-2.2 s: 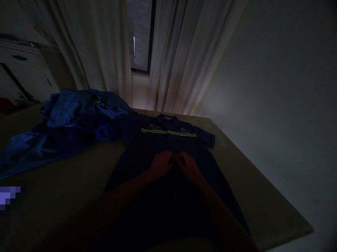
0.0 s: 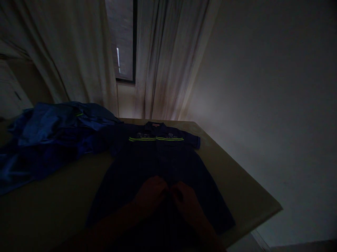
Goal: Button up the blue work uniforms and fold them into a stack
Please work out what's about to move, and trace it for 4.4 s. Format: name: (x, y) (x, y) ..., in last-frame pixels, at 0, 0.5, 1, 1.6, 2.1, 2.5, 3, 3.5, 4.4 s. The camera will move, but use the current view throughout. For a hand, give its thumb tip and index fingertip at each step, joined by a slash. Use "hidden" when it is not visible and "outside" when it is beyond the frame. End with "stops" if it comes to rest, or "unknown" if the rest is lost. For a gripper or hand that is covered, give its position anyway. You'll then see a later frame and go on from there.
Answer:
navy short-sleeved work shirt: (159, 174) (159, 174) (159, 174) (159, 175) (158, 176) (159, 177) (161, 186) (159, 178) (160, 181)
left hand: (162, 192)/(166, 193) (166, 193)/(166, 194) (165, 194)/(164, 192) (165, 192)/(168, 192) (165, 191)/(165, 189) (164, 191)/(167, 185) (150, 169)/(152, 161) (138, 138)/(138, 135) (114, 137)/(116, 137)
right hand: (173, 191)/(169, 192) (172, 194)/(170, 195) (172, 191)/(168, 194) (172, 187)/(170, 190) (171, 188)/(168, 188) (175, 203)/(173, 183) (179, 162)/(177, 153) (183, 142)/(182, 137) (181, 143)/(178, 139)

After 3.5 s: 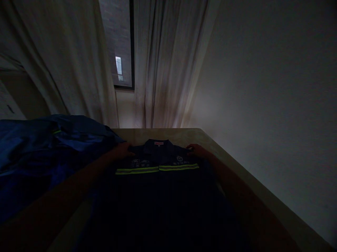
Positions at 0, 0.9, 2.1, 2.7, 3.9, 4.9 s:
navy short-sleeved work shirt: (160, 206) (159, 221) (166, 226) (167, 217) (172, 218) (167, 224)
left hand: (133, 154)/(133, 149) (99, 158)/(102, 157) (123, 203)/(132, 184) (145, 185)/(145, 164) (191, 196)/(190, 179) (190, 195)/(192, 186)
right hand: (188, 155)/(187, 148) (185, 162)/(181, 155) (147, 175)/(148, 163) (210, 162)/(221, 157) (224, 158)/(223, 155) (192, 181)/(188, 169)

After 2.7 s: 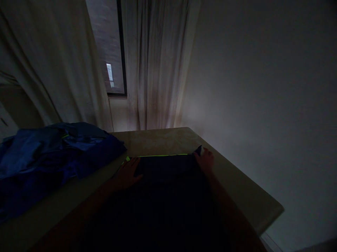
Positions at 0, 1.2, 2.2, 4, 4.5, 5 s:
navy short-sleeved work shirt: (161, 197) (166, 195) (161, 200) (153, 187) (154, 178) (171, 188)
left hand: (142, 175)/(140, 159) (179, 178)/(178, 167) (177, 176)/(179, 171) unknown
right hand: (194, 153)/(202, 148) (205, 149)/(204, 147) (180, 168)/(177, 159) (230, 158)/(226, 155) (194, 188)/(191, 178) (156, 237)/(158, 196)

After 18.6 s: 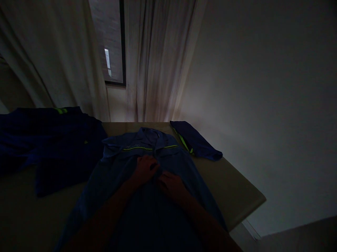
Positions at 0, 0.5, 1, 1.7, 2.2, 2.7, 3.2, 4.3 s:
left hand: (159, 164)/(157, 166) (165, 161)/(165, 165) (163, 178)/(160, 183) (170, 183)/(161, 191) (168, 182)/(162, 190) (170, 185)/(169, 190) (169, 195)/(171, 191) (172, 198)/(166, 202)
right hand: (159, 182)/(157, 183) (163, 171)/(166, 173) (167, 211)/(165, 213) (169, 210)/(166, 209) (169, 206)/(167, 208) (170, 203)/(174, 205) unknown

